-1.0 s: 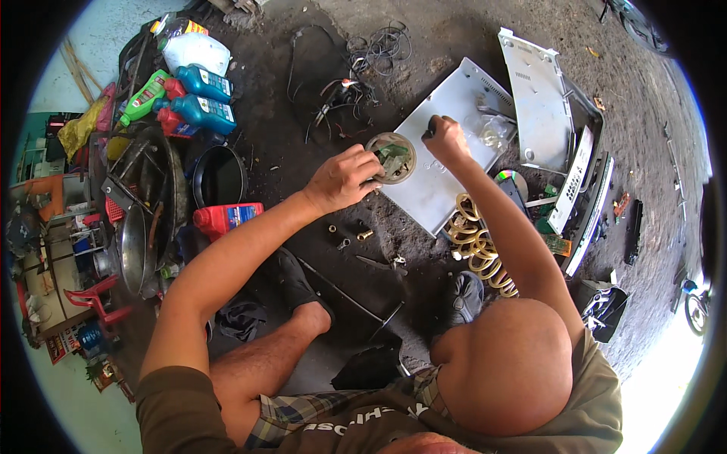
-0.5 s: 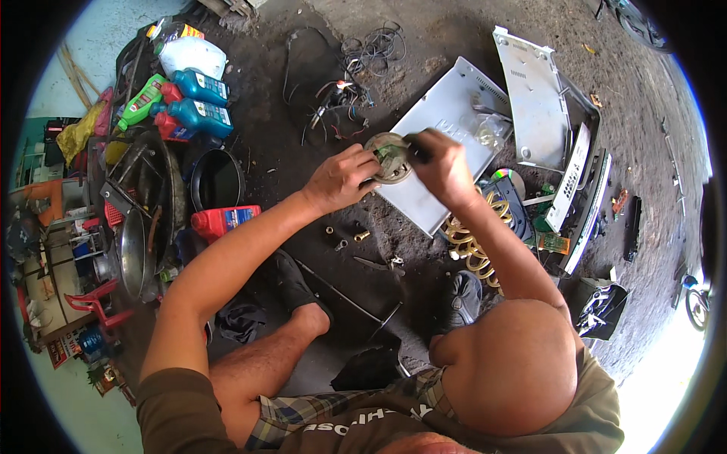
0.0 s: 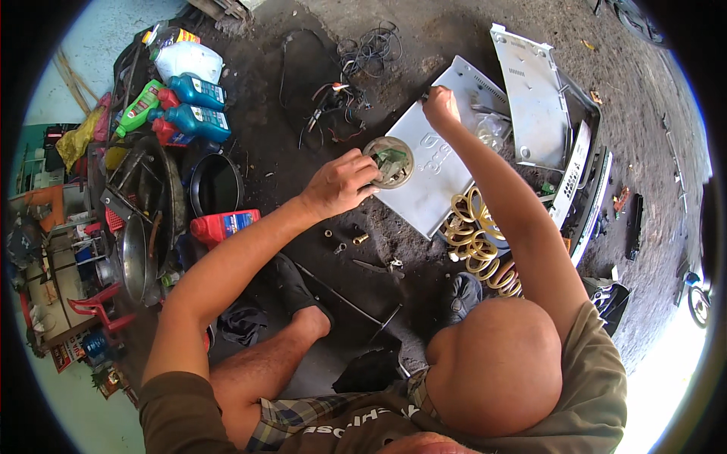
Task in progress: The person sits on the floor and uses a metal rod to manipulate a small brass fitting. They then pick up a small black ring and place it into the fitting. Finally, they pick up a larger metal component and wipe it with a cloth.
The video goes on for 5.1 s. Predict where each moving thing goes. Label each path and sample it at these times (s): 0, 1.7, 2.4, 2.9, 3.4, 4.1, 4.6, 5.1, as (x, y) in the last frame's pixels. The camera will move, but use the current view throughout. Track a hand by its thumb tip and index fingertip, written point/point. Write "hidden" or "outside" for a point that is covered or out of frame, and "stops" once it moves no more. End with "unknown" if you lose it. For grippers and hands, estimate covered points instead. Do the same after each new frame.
small clear plastic bag: (490, 134) (490, 134) (494, 133) (419, 148) (404, 154) (389, 161) stops
right hand: (426, 98)/(426, 96) (405, 150)/(409, 136) (477, 127)/(478, 118) (418, 156)/(420, 137) (402, 174)/(396, 165) (465, 101)/(468, 91) (468, 92)/(465, 86) (458, 82)/(457, 76)

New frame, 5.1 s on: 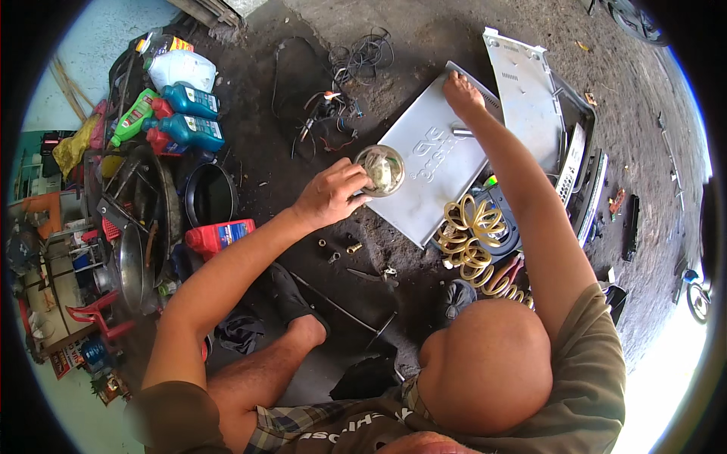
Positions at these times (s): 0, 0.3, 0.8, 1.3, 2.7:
right hand: (454, 87)/(454, 81) (451, 84)/(452, 81) (456, 88)/(453, 84) (455, 89)/(450, 84) (389, 175)/(383, 163)

